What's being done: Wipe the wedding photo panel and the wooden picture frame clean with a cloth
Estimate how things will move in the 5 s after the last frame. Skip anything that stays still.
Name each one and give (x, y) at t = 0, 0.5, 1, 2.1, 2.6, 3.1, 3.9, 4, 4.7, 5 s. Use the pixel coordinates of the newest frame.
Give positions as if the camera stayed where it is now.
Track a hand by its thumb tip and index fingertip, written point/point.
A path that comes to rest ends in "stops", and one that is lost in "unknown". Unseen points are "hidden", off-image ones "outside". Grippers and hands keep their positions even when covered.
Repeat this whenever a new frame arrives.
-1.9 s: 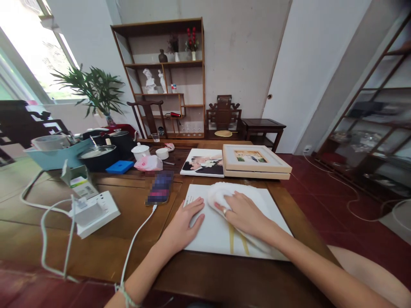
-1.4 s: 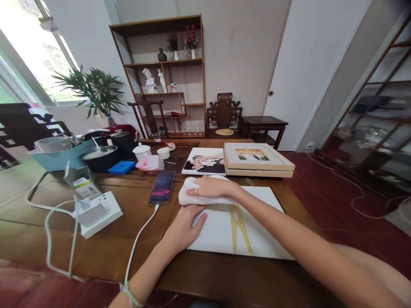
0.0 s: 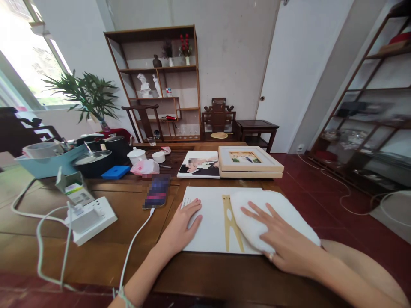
white fluffy cloth: (270, 219) (257, 196) (282, 247) (275, 234) (250, 205) (249, 213) (247, 241) (241, 223) (239, 239) (231, 200)
right hand: (271, 250)/(264, 253) (246, 211)/(248, 214) (280, 286)/(278, 292) (265, 253)/(256, 245) (234, 222)/(231, 220) (240, 228)/(239, 228) (244, 285)/(237, 283) (238, 254)/(231, 253) (230, 285)/(220, 272) (221, 221)/(215, 215)

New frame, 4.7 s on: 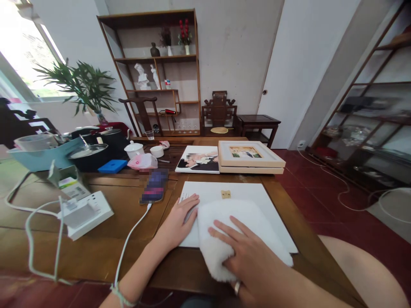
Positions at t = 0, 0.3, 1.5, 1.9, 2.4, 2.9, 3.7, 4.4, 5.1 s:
white fluffy cloth: (238, 235) (229, 196) (195, 188) (240, 187) (274, 226) (260, 200) (278, 225) (261, 194) (268, 209)
right hand: (227, 282)/(217, 269) (219, 217)/(212, 211) (178, 194)/(184, 196) (224, 185)/(227, 190) (269, 246)/(265, 251) (247, 211)/(251, 215) (276, 243)/(269, 242) (245, 212)/(248, 213) (259, 233)/(259, 236)

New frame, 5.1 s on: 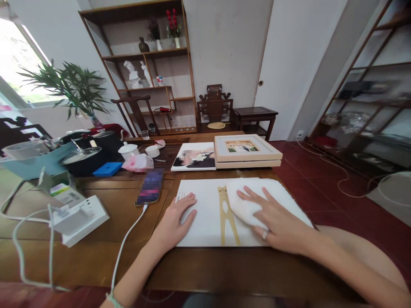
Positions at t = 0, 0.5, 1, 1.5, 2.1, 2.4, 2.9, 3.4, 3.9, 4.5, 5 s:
white fluffy cloth: (265, 204) (263, 204) (265, 205) (275, 219) (248, 191) (242, 223) (236, 191) (234, 236) (223, 188) (230, 209) (213, 223)
left hand: (195, 211)/(198, 203) (195, 210)/(199, 202) (195, 211)/(198, 203) (194, 210)/(198, 203) (194, 210)/(198, 203) (194, 211)/(199, 204) (193, 211)/(199, 203) (192, 209)/(199, 203) (192, 209)/(198, 204) (190, 207)/(196, 198) (185, 205)/(190, 188)
right hand: (256, 228)/(256, 231) (258, 229)/(256, 234) (255, 221)/(249, 217) (264, 244)/(261, 247) (228, 192)/(227, 196) (231, 263)/(228, 262) (218, 194)/(216, 196) (216, 287)/(216, 270) (205, 200)/(203, 198) (215, 226)/(212, 223) (202, 269)/(197, 259)

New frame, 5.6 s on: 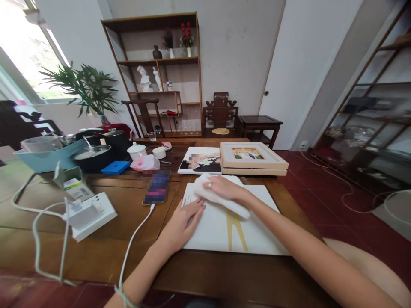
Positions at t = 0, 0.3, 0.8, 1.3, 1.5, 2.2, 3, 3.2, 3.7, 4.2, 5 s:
white fluffy cloth: (220, 191) (204, 191) (264, 193) (283, 237) (279, 220) (289, 245) (265, 206) (282, 234) (269, 189) (272, 226) (250, 211)
right hand: (205, 185)/(207, 193) (192, 189)/(196, 194) (252, 186)/(252, 194) (285, 270)/(293, 279) (280, 246)/(278, 251) (307, 286)/(280, 284) (260, 222)/(249, 221) (295, 267)/(272, 265) (266, 204)/(264, 214) (254, 253)/(252, 251) (231, 230)/(228, 229)

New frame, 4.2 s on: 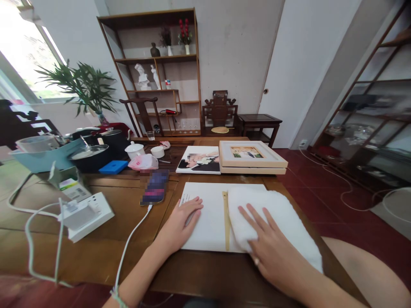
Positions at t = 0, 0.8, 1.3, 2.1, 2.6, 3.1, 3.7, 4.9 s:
white fluffy cloth: (270, 225) (248, 210) (241, 201) (238, 223) (230, 207) (235, 211) (223, 238) (259, 191)
left hand: (200, 213)/(206, 209) (199, 213)/(206, 208) (199, 213)/(206, 208) (199, 212)/(206, 207) (199, 212)/(206, 207) (198, 212)/(205, 204) (191, 208)/(194, 189) (199, 214)/(205, 208)
right hand: (252, 252)/(250, 250) (229, 229)/(226, 228) (224, 217)/(228, 217) (226, 252)/(223, 247) (215, 233)/(211, 225) (221, 232)/(217, 226) (217, 289)/(204, 279) (242, 186)/(242, 190)

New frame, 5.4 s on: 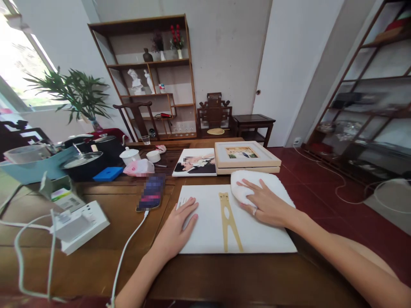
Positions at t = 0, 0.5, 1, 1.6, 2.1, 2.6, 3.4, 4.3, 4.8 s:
white fluffy cloth: (259, 192) (278, 236) (251, 195) (266, 237) (244, 197) (234, 235) (237, 252) (219, 243) (225, 196)
left hand: (197, 217)/(201, 205) (198, 218)/(201, 207) (197, 217)/(201, 208) (197, 218)/(201, 208) (197, 216)/(201, 208) (194, 214)/(201, 208) (194, 215)/(202, 207) (191, 214)/(192, 193) (197, 218)/(204, 209)
right hand: (241, 206)/(247, 210) (272, 269)/(277, 278) (229, 198)/(231, 201) (260, 278)/(266, 286) (223, 188)/(222, 189) (226, 284)/(226, 275) (223, 305)/(226, 299) (217, 300)/(212, 288) (206, 194)/(210, 198)

